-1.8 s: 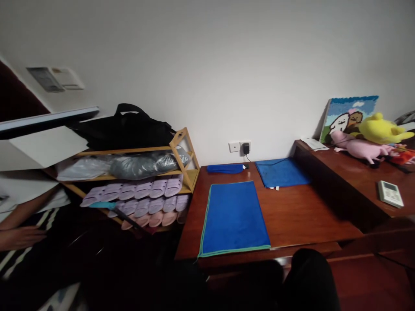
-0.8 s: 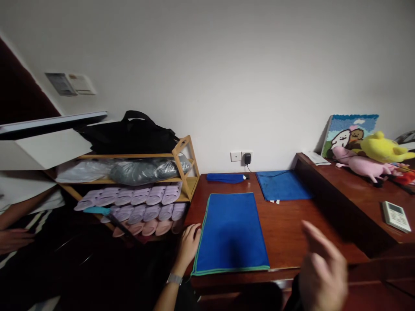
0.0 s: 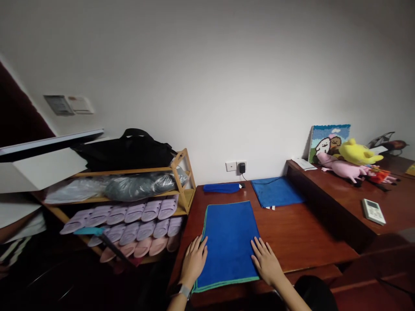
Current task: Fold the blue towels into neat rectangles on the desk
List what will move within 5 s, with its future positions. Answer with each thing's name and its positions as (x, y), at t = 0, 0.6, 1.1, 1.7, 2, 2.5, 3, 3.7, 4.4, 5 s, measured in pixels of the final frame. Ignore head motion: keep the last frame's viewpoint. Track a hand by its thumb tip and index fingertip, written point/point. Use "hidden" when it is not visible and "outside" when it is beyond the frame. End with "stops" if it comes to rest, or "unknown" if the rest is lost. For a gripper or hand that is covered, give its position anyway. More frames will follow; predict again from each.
lighter blue towel with white tags: (277, 192) (277, 192) (277, 192) (277, 192) (277, 192) (277, 192) (277, 192) (277, 192) (275, 191) (282, 206)
left hand: (204, 247)/(207, 238) (229, 248)/(228, 235) (218, 244)/(215, 232) (212, 238)/(205, 228) (212, 239)/(205, 229) (239, 215)/(235, 207) (199, 231)/(196, 223) stops
right hand: (251, 256)/(250, 241) (249, 249)/(248, 236) (249, 235)/(250, 224) (247, 232)/(250, 223) (245, 215)/(246, 206) (244, 213)/(246, 205) (243, 213)/(246, 205) (243, 213)/(246, 205) (268, 204)/(270, 198) (272, 226)/(273, 217)

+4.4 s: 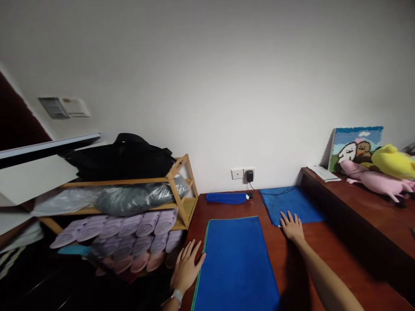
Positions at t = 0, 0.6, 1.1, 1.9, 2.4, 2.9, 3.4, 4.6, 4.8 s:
blue towel with green trim: (235, 262) (235, 262) (235, 262) (218, 278) (214, 272) (216, 275) outside (310, 240) (307, 243)
lighter blue towel with white tags: (290, 205) (301, 228) (314, 251) (339, 280) (339, 280) (339, 280) (339, 280) (339, 280) hidden
left hand: (203, 254)/(200, 241) (203, 252)/(200, 240) (199, 249)/(199, 239) outside/(208, 294) unknown
right hand: (282, 220)/(283, 212) (288, 250)/(288, 236) (293, 277)/(291, 261) (257, 287)/(247, 279) (256, 237)/(252, 230) (265, 232)/(262, 230) (338, 260)/(322, 248) (369, 252)/(361, 248) (367, 269)/(358, 266)

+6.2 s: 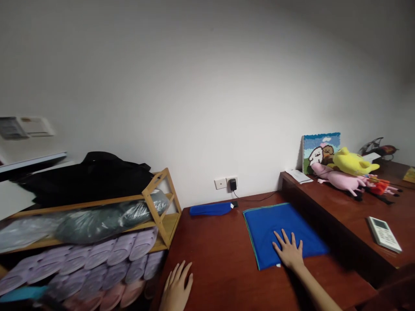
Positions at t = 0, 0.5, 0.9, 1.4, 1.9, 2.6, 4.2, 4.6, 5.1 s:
blue towel with green trim: (282, 232) (273, 214) stops
long royal blue towel: (210, 209) (210, 209) (210, 209) (210, 212) (216, 250) (201, 300) outside (245, 268) (246, 297)
left hand: (190, 276)/(190, 263) (189, 278)/(190, 265) (189, 279)/(191, 265) (187, 283)/(191, 267) (187, 280)/(191, 266) outside/(219, 307) (142, 255)/(150, 249) (128, 296)/(135, 284) outside
right hand: (275, 244)/(276, 232) (269, 222)/(271, 214) (266, 219)/(266, 213) (222, 221)/(223, 214) (227, 287)/(219, 275) outside (342, 223)/(339, 218) (356, 249)/(351, 241) (339, 297)/(335, 292)

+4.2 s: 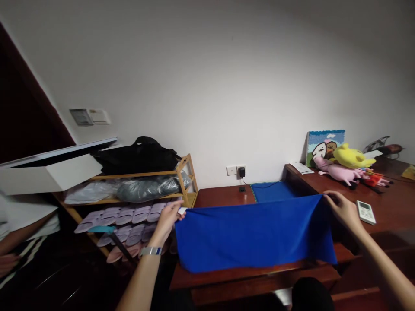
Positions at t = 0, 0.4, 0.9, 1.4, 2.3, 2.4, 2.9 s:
long royal blue towel: (254, 235) (251, 211) (249, 240) (248, 250) (245, 241) stops
left hand: (184, 202)/(185, 203) (177, 224)/(177, 223) (191, 267)/(189, 265) unknown
right hand: (325, 195)/(324, 195) (332, 214)/(331, 211) (320, 253)/(317, 251) (313, 245)/(310, 246) (286, 222)/(288, 215) (283, 220)/(285, 215) (240, 227)/(240, 218)

